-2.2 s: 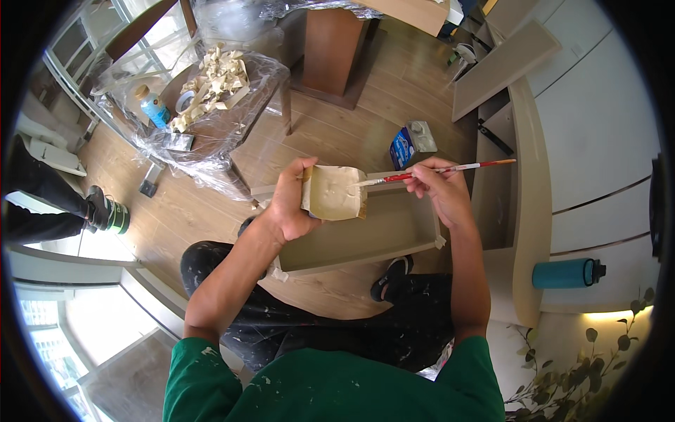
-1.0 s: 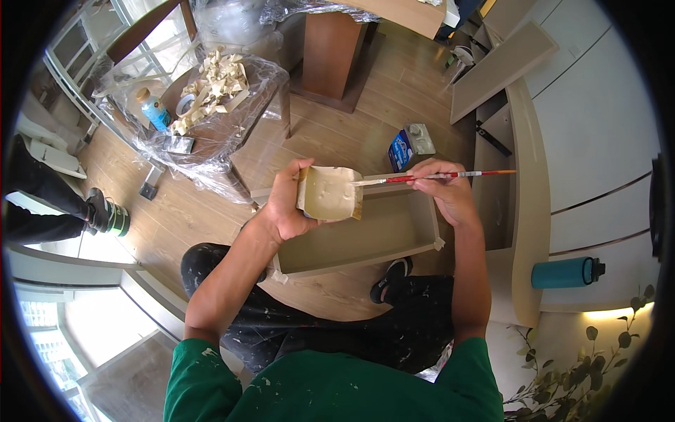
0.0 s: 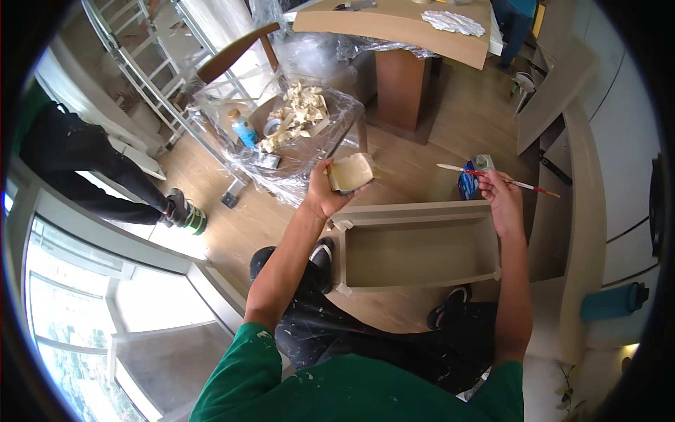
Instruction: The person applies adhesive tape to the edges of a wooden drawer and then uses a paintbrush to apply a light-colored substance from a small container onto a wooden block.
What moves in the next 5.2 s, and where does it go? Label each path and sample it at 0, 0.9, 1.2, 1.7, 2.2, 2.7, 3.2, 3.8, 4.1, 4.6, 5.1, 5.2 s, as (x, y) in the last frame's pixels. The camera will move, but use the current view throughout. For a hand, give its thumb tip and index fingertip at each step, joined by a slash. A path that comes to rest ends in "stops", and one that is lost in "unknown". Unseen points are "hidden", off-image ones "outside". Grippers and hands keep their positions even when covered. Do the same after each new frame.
small square paint container: (350, 173) (290, 149) (296, 151) stops
thin red paintbrush: (498, 179) (497, 183) (465, 183) (340, 135) (317, 126) stops
bottle with blue label: (245, 131) (245, 131) (245, 131) (245, 131) (245, 131) (245, 131) (245, 131) (233, 121) (268, 156) (404, 248) (404, 264) (403, 266)
tan bottle cap: (233, 114) (233, 114) (233, 114) (233, 114) (233, 114) (233, 114) (233, 114) (225, 107) (249, 124) (412, 239) (413, 251) (413, 253)
left hand: (332, 158)/(353, 157) (279, 151)/(277, 148) (283, 139)/(278, 131) (421, 240)/(427, 216) (395, 210)/(395, 182) (373, 190)/(369, 173) (247, 130)/(220, 134) (236, 118)/(216, 116) (282, 155)/(269, 134) (398, 269)/(402, 235) (400, 287)/(401, 249) (401, 290)/(402, 253)
right hand: (493, 171)/(488, 171) (476, 170)/(467, 173) (457, 174)/(451, 177) (354, 129)/(354, 137) (320, 127)/(325, 129) (323, 121)/(332, 130) (414, 197)/(417, 211) (487, 275)/(479, 275) (432, 208)/(432, 187) (394, 249)/(404, 227) (400, 247)/(420, 249) (399, 248)/(420, 251)

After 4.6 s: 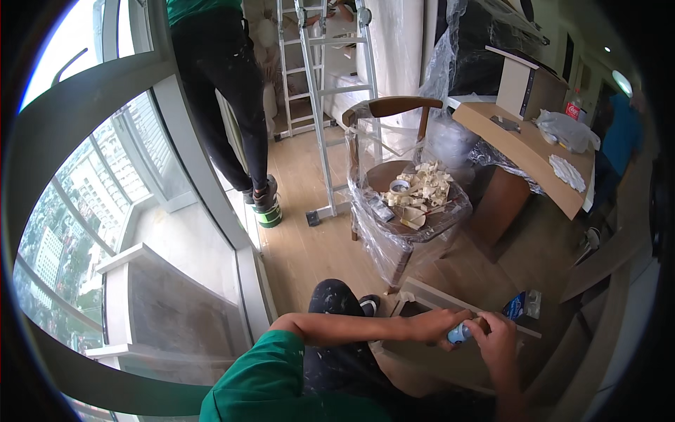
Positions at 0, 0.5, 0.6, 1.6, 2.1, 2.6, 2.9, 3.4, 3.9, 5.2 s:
bottle with blue label: (461, 332) (456, 344) (455, 345) (408, 254) (382, 205) (385, 203) (387, 203) (389, 203) (389, 203) (473, 328)
tan bottle cap: (481, 324) (482, 331) (483, 332) (524, 357) (509, 371) (509, 378) (510, 380) (511, 381) (511, 381) (495, 318)
left hand: (452, 345)/(469, 321) (449, 358)/(466, 330) (450, 361)/(465, 333) (411, 272)/(419, 244) (376, 215)/(386, 194) (375, 210)/(391, 194) (378, 209)/(394, 193) (380, 209)/(395, 195) (380, 209)/(396, 194) (475, 340)/(487, 320)
right hand: (467, 325)/(479, 313) (473, 326)/(485, 333) (473, 325)/(485, 334) (516, 364)/(525, 351) (505, 375)/(514, 364) (504, 378)/(514, 367) (505, 381)/(515, 369) (505, 382)/(515, 371) (505, 382)/(516, 370) (497, 331)/(499, 312)

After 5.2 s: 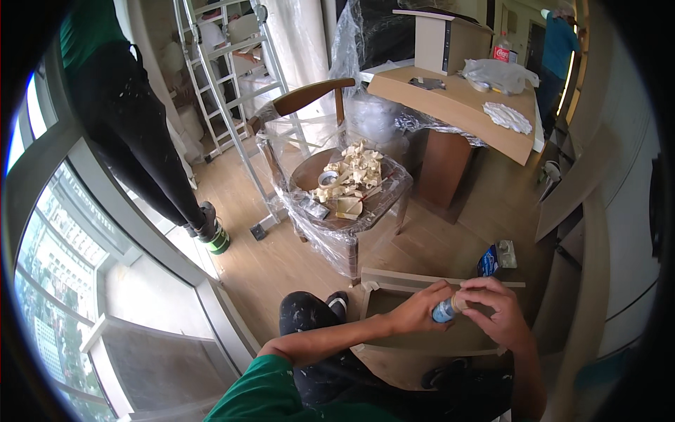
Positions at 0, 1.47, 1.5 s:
left hand: (450, 322)/(457, 300) (443, 331)/(453, 294) (443, 324)/(451, 285)
right hand: (469, 312)/(466, 293) (451, 318)/(472, 309) (448, 308)/(468, 305)

